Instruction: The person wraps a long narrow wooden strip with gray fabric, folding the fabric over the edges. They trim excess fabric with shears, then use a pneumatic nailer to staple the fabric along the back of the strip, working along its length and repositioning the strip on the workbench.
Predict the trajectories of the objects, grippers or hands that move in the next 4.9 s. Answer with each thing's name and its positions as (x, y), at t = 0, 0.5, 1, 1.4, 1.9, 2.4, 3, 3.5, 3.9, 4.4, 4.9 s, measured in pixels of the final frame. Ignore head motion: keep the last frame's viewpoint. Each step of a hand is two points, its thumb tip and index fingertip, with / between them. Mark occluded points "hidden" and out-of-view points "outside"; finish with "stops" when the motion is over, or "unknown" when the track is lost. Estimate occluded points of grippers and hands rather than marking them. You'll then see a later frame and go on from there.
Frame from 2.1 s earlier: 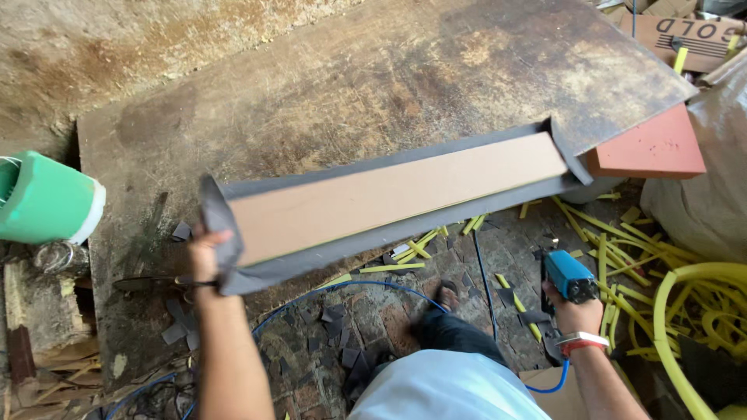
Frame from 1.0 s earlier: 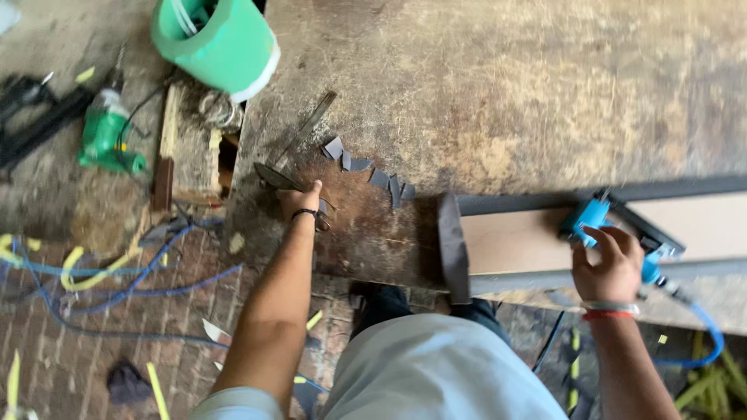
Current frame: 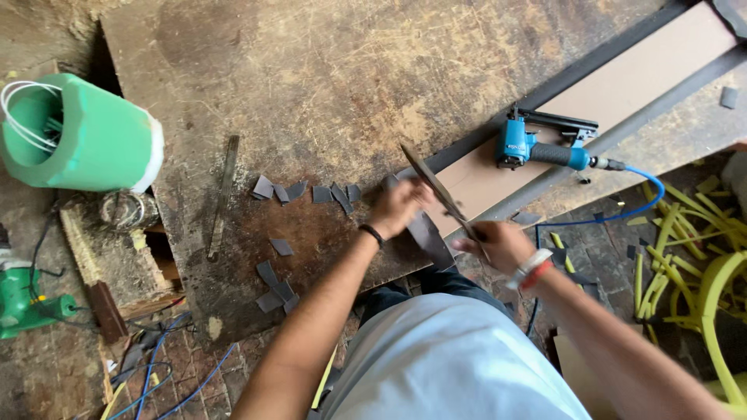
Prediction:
long wooden strip wrapped in gray fabric: (589, 107) (587, 108) (569, 118) (570, 119) (566, 119) (566, 123) (565, 121) (556, 121) (548, 115) (553, 119) (545, 130)
large metal shears: (449, 204) (469, 202) (455, 194) (458, 209) (408, 223) (403, 217) (518, 250) (481, 206) (467, 203) (470, 212) (466, 293)
left hand: (426, 191)/(424, 190) (398, 195)/(397, 191) (395, 194)/(393, 191) (386, 197)/(384, 195) (373, 213)/(372, 210) (373, 225)/(372, 222) (450, 265)/(428, 242) (426, 251)/(425, 245) (420, 251)/(421, 243) (414, 249)/(410, 247) (407, 258)/(407, 265)
right hand: (459, 246)/(477, 252) (494, 230)/(516, 214) (481, 217)/(495, 201) (487, 234)/(500, 228) (430, 237)/(444, 257) (414, 242)/(433, 252) (546, 271)/(558, 278) (509, 211)/(526, 200) (494, 204)/(511, 187) (499, 220)/(510, 213) (495, 320)/(494, 324)

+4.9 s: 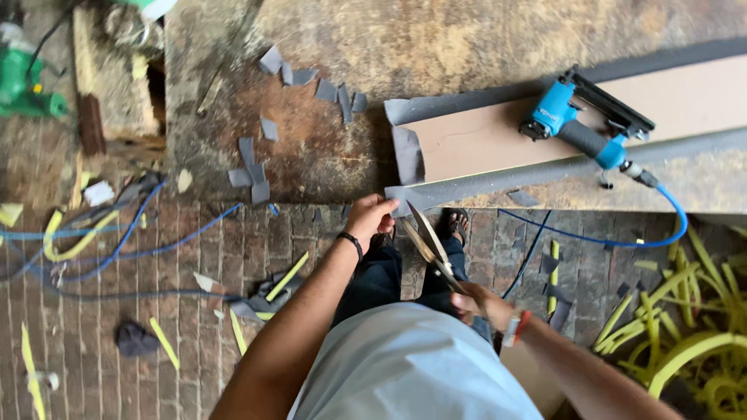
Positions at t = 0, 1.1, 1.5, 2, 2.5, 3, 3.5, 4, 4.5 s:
long wooden strip wrapped in gray fabric: (607, 117) (642, 121) (636, 121) (645, 123) (523, 118) (550, 127) (569, 123) (579, 108) (585, 108)
large metal shears: (438, 259) (413, 233) (415, 237) (488, 255) (595, 287) (705, 289) (707, 255) (697, 231) (718, 229)
small gray fabric scrap: (397, 201) (395, 201) (383, 214) hidden hidden hidden hidden hidden hidden
left hand: (396, 202)/(393, 208) (395, 205)/(387, 208) (382, 215)/(378, 215) (424, 181)/(414, 180) (312, 126)/(314, 126) (606, 248)/(612, 240) outside/(738, 190) (716, 169)/(708, 177) (710, 166)/(702, 172)
right hand: (455, 295)/(453, 299) (408, 263)/(418, 281) (412, 264)/(424, 283) (478, 287)/(473, 308) (557, 309)/(548, 318) (683, 314)/(656, 324) (691, 280)/(674, 295) (688, 262)/(690, 285) (710, 264)/(717, 287)

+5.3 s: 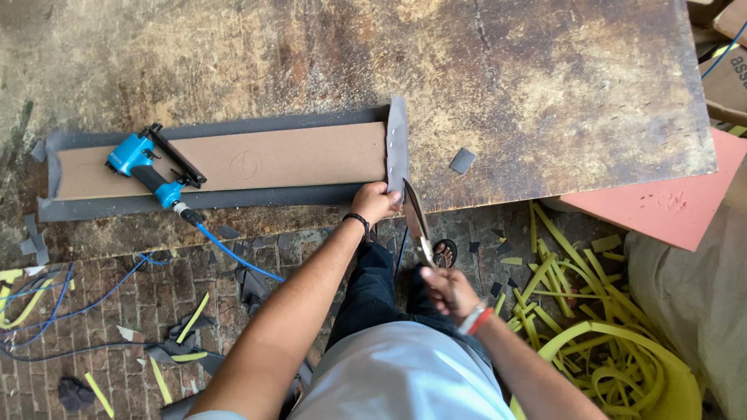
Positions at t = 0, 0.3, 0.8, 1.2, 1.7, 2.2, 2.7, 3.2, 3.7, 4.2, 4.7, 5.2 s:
long wooden strip wrapped in gray fabric: (231, 161) (228, 178) (227, 179) (227, 179) (229, 202) (236, 197) (244, 191) (236, 183) (228, 177) (213, 180) stops
large metal shears: (421, 236) (427, 249) (405, 241) (414, 247) (339, 236) (337, 225) (366, 236) (406, 203) (404, 179) (461, 112) (437, 114) (437, 114)
left hand: (401, 192)/(403, 194) (390, 230)/(393, 232) (380, 268)/(372, 266) (387, 206)/(385, 202) (412, 178)/(404, 175) (410, 177)/(401, 177) (405, 177)/(397, 175) (395, 171)/(387, 170) (387, 173)/(380, 172) (308, 242)/(300, 239) (189, 197)/(184, 198) (229, 181)/(223, 180)
right hand: (425, 270)/(441, 289) (466, 258)/(465, 283) (428, 268)/(436, 286) (407, 277)/(402, 296) (335, 246)/(325, 262) (330, 223)/(319, 239) (365, 256)/(357, 276) (418, 236)/(413, 257) (412, 213)/(418, 232) (467, 137)/(477, 146) (320, 200)/(330, 192) (202, 223)/(209, 181)

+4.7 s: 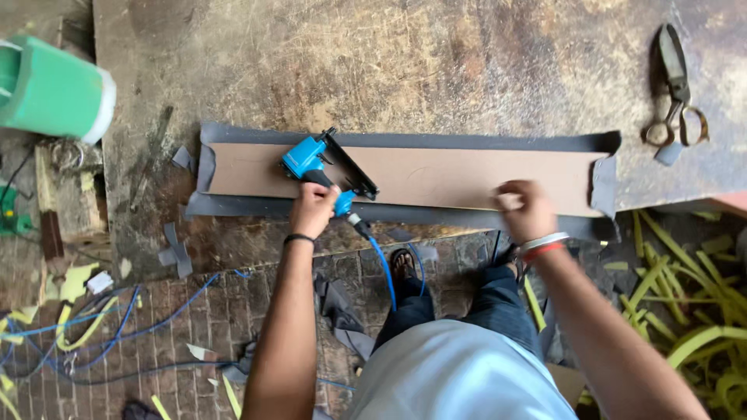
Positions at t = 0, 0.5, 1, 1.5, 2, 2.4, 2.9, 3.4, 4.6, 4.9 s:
long wooden strip wrapped in gray fabric: (403, 177) (403, 177) (394, 190) (355, 165) (375, 174) (405, 209) (415, 208) (407, 213) (375, 193) (365, 203)
blue pneumatic staple gun: (327, 175) (371, 171) (614, 152) (637, 70) (639, 89) (639, 89) (639, 89) (639, 89) (610, 145) (578, 156)
left hand: (346, 197)/(335, 199) (394, 179)/(375, 180) (479, 229)/(500, 163) (416, 193)/(421, 128) (430, 155)/(432, 145) (554, 167)/(567, 177) (556, 191)/(548, 194) (549, 189)/(567, 176) (511, 153)/(518, 134) (505, 152)/(515, 136)
right hand: (495, 196)/(503, 188) (387, 222)/(396, 177) (580, 215)/(604, 170) (582, 144)/(608, 102) (519, 149)/(535, 139) (527, 193)/(562, 191) (556, 202)/(550, 200) (533, 202)/(522, 204) (565, 177)/(571, 172) (538, 194)/(544, 198)

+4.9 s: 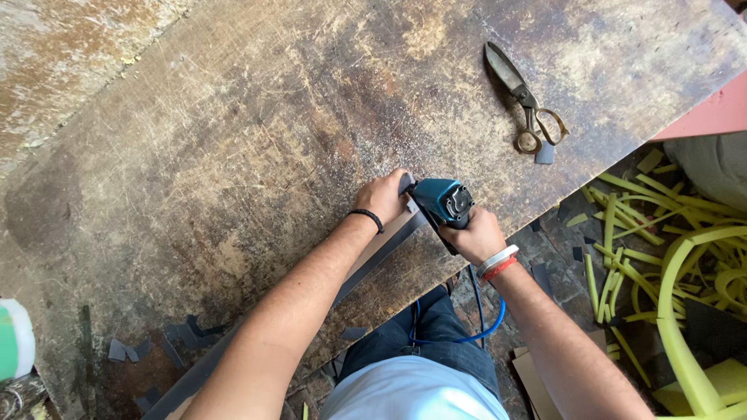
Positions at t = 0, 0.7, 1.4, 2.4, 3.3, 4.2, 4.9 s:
long wooden strip wrapped in gray fabric: (286, 321) (271, 313) (289, 191) (299, 189) (262, 247) (301, 211) (339, 154)
blue pneumatic staple gun: (444, 205) (477, 197) (410, 181) (385, 225) (385, 225) (385, 225) (405, 195)
left hand: (404, 196)/(406, 177) (338, 257)/(317, 225) (337, 177)/(326, 156) (228, 316)/(206, 296) (229, 327)/(228, 315) (222, 336)/(225, 304) (262, 303)/(250, 274)
right hand: (444, 230)/(452, 228) (469, 220)/(485, 194) (418, 206)/(411, 169) (234, 332)/(204, 307) (196, 343)/(182, 344) (246, 328)/(257, 322) (423, 198)/(445, 153)

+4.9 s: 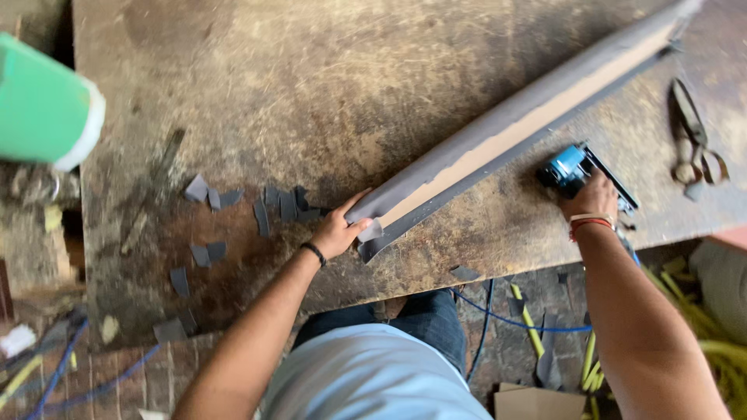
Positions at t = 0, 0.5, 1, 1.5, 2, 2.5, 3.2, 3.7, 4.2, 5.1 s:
long wooden strip wrapped in gray fabric: (537, 117) (532, 122) (517, 136) (518, 137) (544, 116) (537, 107) (462, 69) (363, 204) (390, 227) (407, 225)
blue pneumatic staple gun: (584, 177) (438, 245) (391, 249) (434, 240) (545, 186) (576, 201) stops
left hand: (367, 223)/(364, 191) (373, 225)/(374, 183) (379, 226)/(380, 184) (376, 231)/(376, 187) (368, 232)/(368, 196) (337, 220)/(313, 199) (409, 182)/(401, 173) (378, 193)/(369, 176) (385, 257)/(371, 206) (506, 133)/(506, 142)
right hand: (551, 197)/(596, 166) (439, 268)/(444, 261) (400, 272)/(410, 269) (431, 259)/(445, 243) (538, 195)/(543, 162) (511, 126)/(515, 109) (480, 50)/(478, 67) (365, 228)/(364, 229) (495, 122)/(519, 98) (499, 155)/(525, 139)

